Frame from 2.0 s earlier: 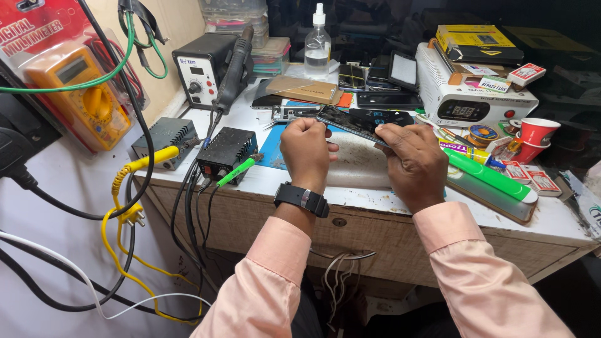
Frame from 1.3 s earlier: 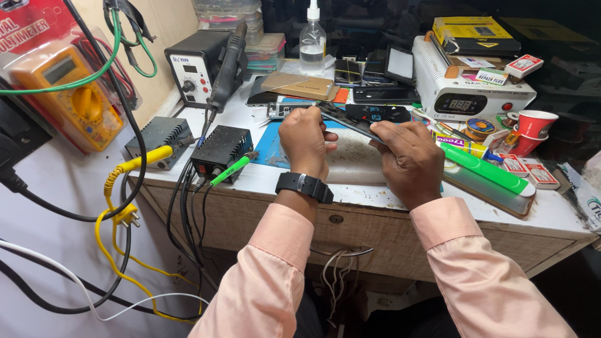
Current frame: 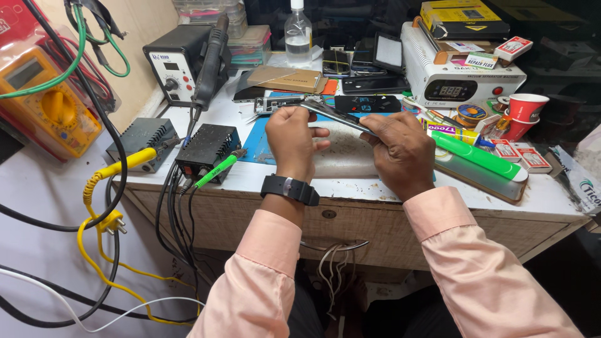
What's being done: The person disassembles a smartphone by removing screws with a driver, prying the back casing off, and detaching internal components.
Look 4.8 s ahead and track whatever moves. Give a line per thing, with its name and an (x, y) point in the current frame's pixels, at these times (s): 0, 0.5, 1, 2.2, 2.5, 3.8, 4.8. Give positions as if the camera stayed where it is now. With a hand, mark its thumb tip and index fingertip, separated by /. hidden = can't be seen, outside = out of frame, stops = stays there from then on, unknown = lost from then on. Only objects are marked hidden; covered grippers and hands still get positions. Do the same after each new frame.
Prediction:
left hand: (305, 108)/(310, 110) (305, 108)/(304, 108) (302, 104)/(302, 109) (288, 127)/(290, 124) (291, 127)/(291, 123) (296, 131)/(304, 122) (298, 129)/(305, 121)

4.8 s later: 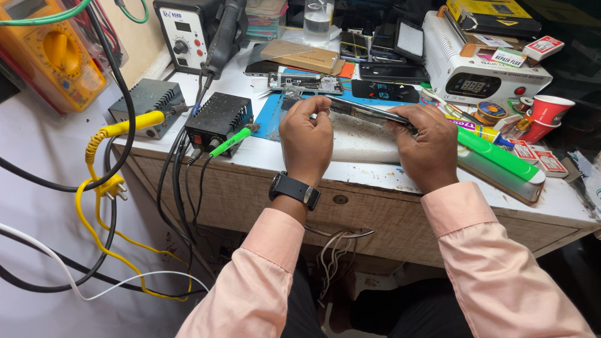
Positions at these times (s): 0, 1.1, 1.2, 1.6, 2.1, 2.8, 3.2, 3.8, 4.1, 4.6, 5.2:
blue smartphone with exposed internals: (368, 111) (366, 113) (366, 113) (367, 120) stops
left hand: (322, 110)/(330, 102) (317, 113)/(320, 116) (318, 111)/(321, 114) (320, 107)/(325, 115) (318, 106)/(321, 117) (315, 106)/(318, 118) (311, 108)/(321, 116) stops
right hand: (388, 125)/(393, 113) (385, 128)/(389, 116) (384, 129)/(388, 116) (381, 134)/(383, 120) (376, 140)/(376, 120) stops

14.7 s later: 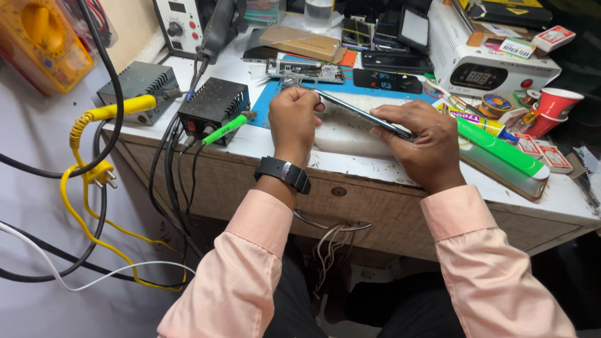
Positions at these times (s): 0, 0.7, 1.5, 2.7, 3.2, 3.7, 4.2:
blue smartphone with exposed internals: (363, 114) (361, 116) (360, 115) (361, 114) (372, 100) (376, 97) (378, 99)
left hand: (313, 96)/(319, 104) (313, 97)/(320, 104) (311, 96)/(318, 104) (313, 100)/(315, 109) (303, 93)/(307, 87) (310, 94)/(312, 90) (313, 95)/(317, 94)
right hand: (375, 133)/(375, 113) (373, 137)/(373, 115) (372, 138)/(373, 116) (373, 135)/(374, 113) (388, 115)/(394, 99) (403, 105)/(407, 92) (403, 111)/(412, 88)

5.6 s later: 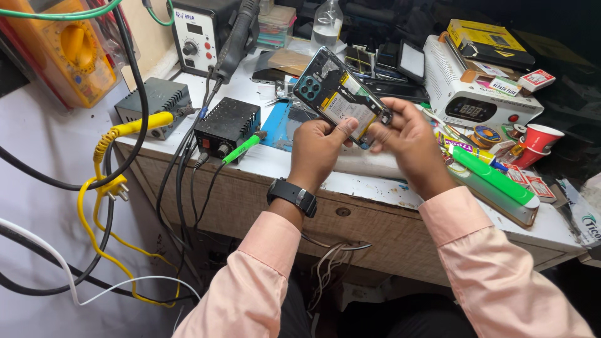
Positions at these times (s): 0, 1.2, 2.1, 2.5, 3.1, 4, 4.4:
blue smartphone with exposed internals: (342, 97) (333, 96) (338, 99) (347, 102) (356, 108) (350, 106) (351, 106)
left hand: (355, 121)/(350, 139) (352, 119)/(348, 138) (354, 122)/(349, 133) (362, 129)/(354, 133) (370, 139)/(361, 141) (365, 134)/(354, 142) (365, 133)/(354, 142)
right hand: (373, 127)/(378, 105) (379, 132)/(380, 124) (378, 129)/(380, 119) (385, 123)/(385, 119) (388, 126)/(389, 125) (392, 126)/(394, 129) (392, 125)/(395, 122)

